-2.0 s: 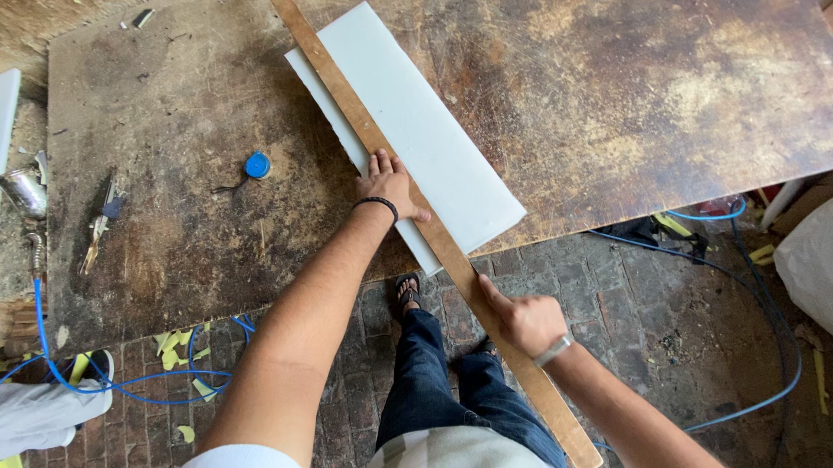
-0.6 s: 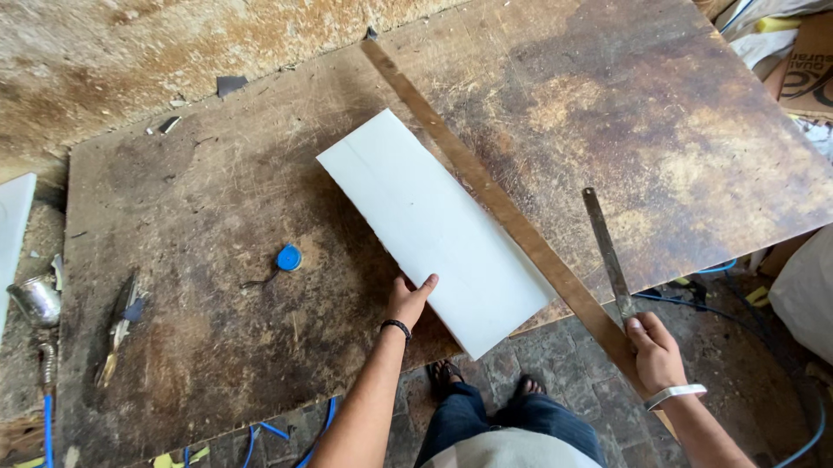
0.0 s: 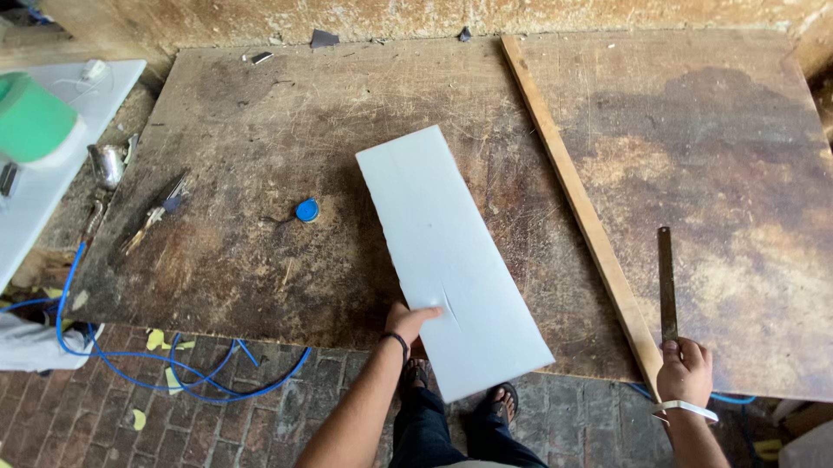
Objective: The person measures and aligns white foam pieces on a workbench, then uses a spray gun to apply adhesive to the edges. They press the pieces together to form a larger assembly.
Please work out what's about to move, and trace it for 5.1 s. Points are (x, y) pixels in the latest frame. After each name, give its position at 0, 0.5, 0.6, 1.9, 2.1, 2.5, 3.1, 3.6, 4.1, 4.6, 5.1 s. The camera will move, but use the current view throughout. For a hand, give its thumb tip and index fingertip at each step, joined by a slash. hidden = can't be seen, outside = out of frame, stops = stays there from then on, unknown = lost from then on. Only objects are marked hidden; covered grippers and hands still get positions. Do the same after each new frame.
flat metal saw blade: (666, 286) (573, 242) (574, 242) (280, 299) (252, 325) (242, 327) (258, 326) (353, 334) (327, 338) (445, 354) (592, 361)
long white foam block: (449, 260) (480, 282) (478, 284) (370, 328) (370, 320) (360, 320) (358, 320) (370, 318) (349, 322) (347, 325) (343, 328)
left hand: (439, 312)/(431, 310) (436, 277)/(434, 299) (434, 277)/(435, 302) (282, 346)/(291, 358) (282, 347)/(292, 358) (281, 344)/(290, 357) (283, 340)/(289, 357) (278, 345)/(287, 356) (300, 341)/(286, 375) (298, 345)/(280, 374) (291, 344)/(285, 360)
right hand: (668, 342)/(666, 344) (592, 308)/(585, 310) (592, 307)/(584, 310) (329, 312)/(313, 291) (306, 325)/(281, 316) (291, 331)/(267, 321) (291, 330)/(275, 319) (378, 341)/(354, 334) (361, 343)/(337, 339) (483, 360)/(459, 352) (616, 373)/(593, 365)

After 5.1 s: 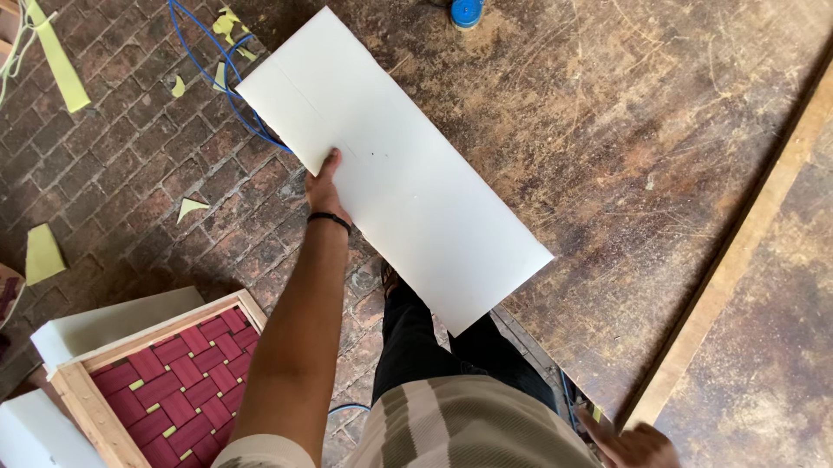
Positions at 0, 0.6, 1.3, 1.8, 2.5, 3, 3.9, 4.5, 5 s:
flat metal saw blade: (581, 402) (339, 134) (288, 91) (302, 109) (369, 177) (394, 207) (393, 198) (392, 192) hidden
left hand: (338, 149)/(324, 155) (296, 119)/(302, 150) (302, 124)/(306, 136) (302, 129)/(309, 134) (300, 123)/(304, 130) (317, 131)/(295, 148) (360, 156)/(311, 152) (355, 149)/(308, 143) (357, 143)/(306, 137)
right hand: (590, 428)/(579, 408) (401, 216)/(393, 180) (311, 121)/(300, 91) (326, 137)/(315, 115) (394, 217)/(384, 186) (420, 249)/(410, 218) (402, 214)/(398, 190) (412, 223)/(404, 197) (438, 249)/(420, 218)

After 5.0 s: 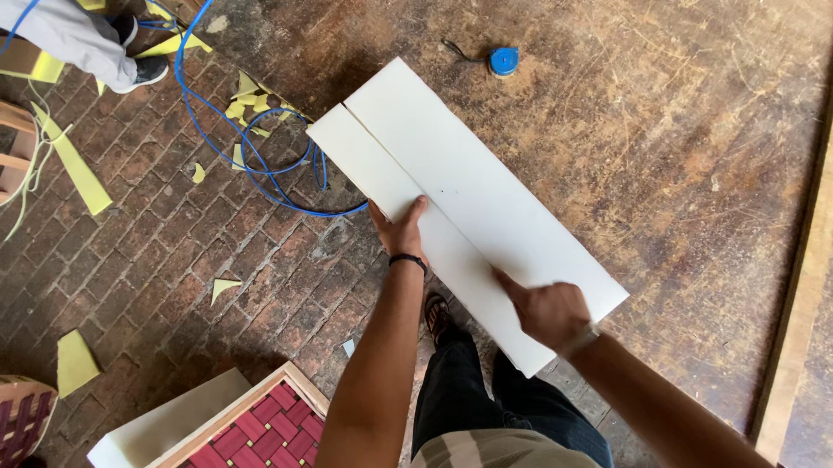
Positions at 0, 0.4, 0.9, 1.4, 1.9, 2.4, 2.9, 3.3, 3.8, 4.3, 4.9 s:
flat metal saw blade: hidden hidden hidden hidden (530, 338) (559, 383) (592, 329) (718, 309) (749, 355) outside outside
long white foam block: (469, 214) (459, 203) (462, 198) (460, 202) (461, 198) stops
narrow white foam strip: hidden hidden hidden hidden hidden (397, 242) (371, 247) (459, 179) (634, 164) outside outside
left hand: (424, 202)/(369, 202) (451, 228)/(378, 218) (459, 239)/(387, 233) (451, 240)/(381, 234) (449, 241)/(381, 231) (432, 254)/(370, 245) (386, 255)/(342, 233) (467, 183)/(431, 149) (655, 183)/(614, 133) outside/(767, 456) outside
right hand: (522, 293)/(497, 264) (530, 315)/(504, 286) (556, 345)/(523, 313) (553, 362)/(531, 333) (559, 369)/(538, 336) (609, 441)/(597, 403) (641, 401)/(646, 382) (650, 363)/(658, 359) (649, 381)/(641, 358) outside outside

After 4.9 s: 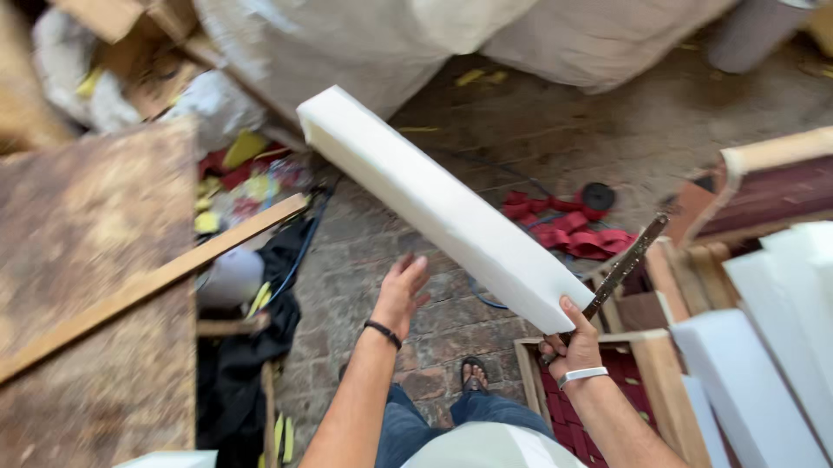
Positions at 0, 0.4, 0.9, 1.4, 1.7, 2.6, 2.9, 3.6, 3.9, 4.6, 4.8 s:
flat metal saw blade: (622, 273) (766, 294) (608, 227) (415, 274) (318, 361) outside outside stops
long white foam block: (169, 460) (169, 460) (169, 460) (169, 460) (169, 460) outside outside outside outside (664, 433) (610, 418)
narrow white foam strip: (442, 211) (809, 134) (781, 212) stops
left hand: (420, 262)/(412, 255) (447, 269)/(452, 264) (402, 296)/(407, 291) (321, 408)/(324, 399) outside outside outside outside outside outside outside/(375, 450)
right hand: (567, 301)/(557, 308) (701, 273)/(671, 273) (567, 256)/(562, 263) (427, 328)/(429, 332) (347, 415)/(353, 410) outside outside outside outside outside/(705, 452) outside/(615, 451)

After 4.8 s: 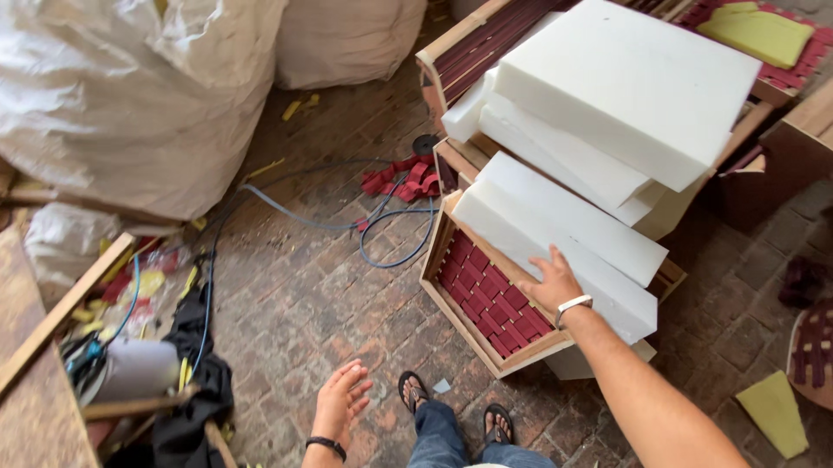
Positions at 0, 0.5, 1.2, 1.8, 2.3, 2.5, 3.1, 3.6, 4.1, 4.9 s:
large square white foam slab: (627, 88) (627, 88) (639, 110) (613, 78) (467, 6) (360, 44) (232, 361) (196, 407) (175, 357) (143, 384)
left hand: (353, 370)/(358, 363) (322, 289)/(329, 286) (333, 246)/(340, 249) (339, 252)/(346, 253) (370, 219)/(370, 221) (367, 211)/(363, 213) outside outside (242, 416)/(248, 424) (225, 451)/outside
right hand: (520, 286)/(531, 260) (494, 222)/(504, 222) (626, 103)/(605, 134) (655, 80)/(639, 94) (543, 6)/(531, 15) (448, 39)/(442, 49) (298, 425)/(331, 439) (234, 310)/(247, 302) (196, 277)/(183, 258) (223, 284)/(224, 283)

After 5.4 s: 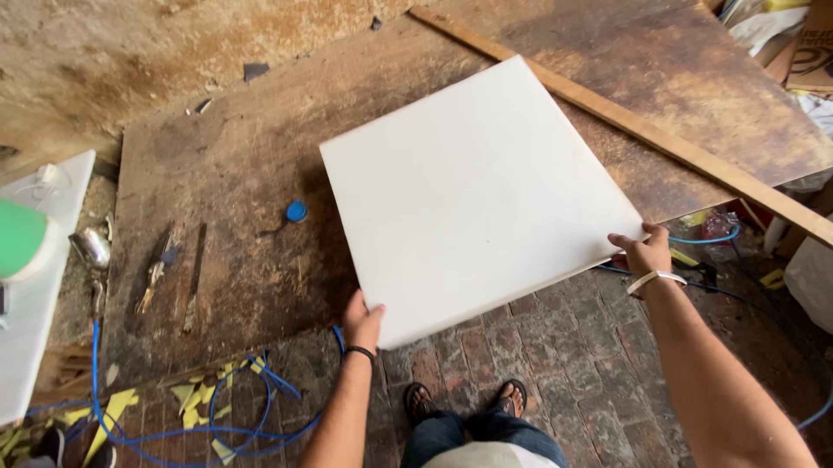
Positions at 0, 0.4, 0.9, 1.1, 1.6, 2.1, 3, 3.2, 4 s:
large square white foam slab: (469, 202) (454, 181) (455, 183) (453, 186) (471, 178) stops
left hand: (382, 304)/(375, 288) (370, 294)/(360, 294) (369, 300)/(361, 297) (367, 298)/(358, 296) (402, 264)/(385, 238) (558, 358)/(575, 333) outside outside (539, 388)/(534, 362)
right hand: (609, 237)/(639, 226) (595, 239)/(607, 232) (593, 236)/(603, 231) (591, 241)/(602, 237) (589, 277)/(617, 270) outside outside outside outside

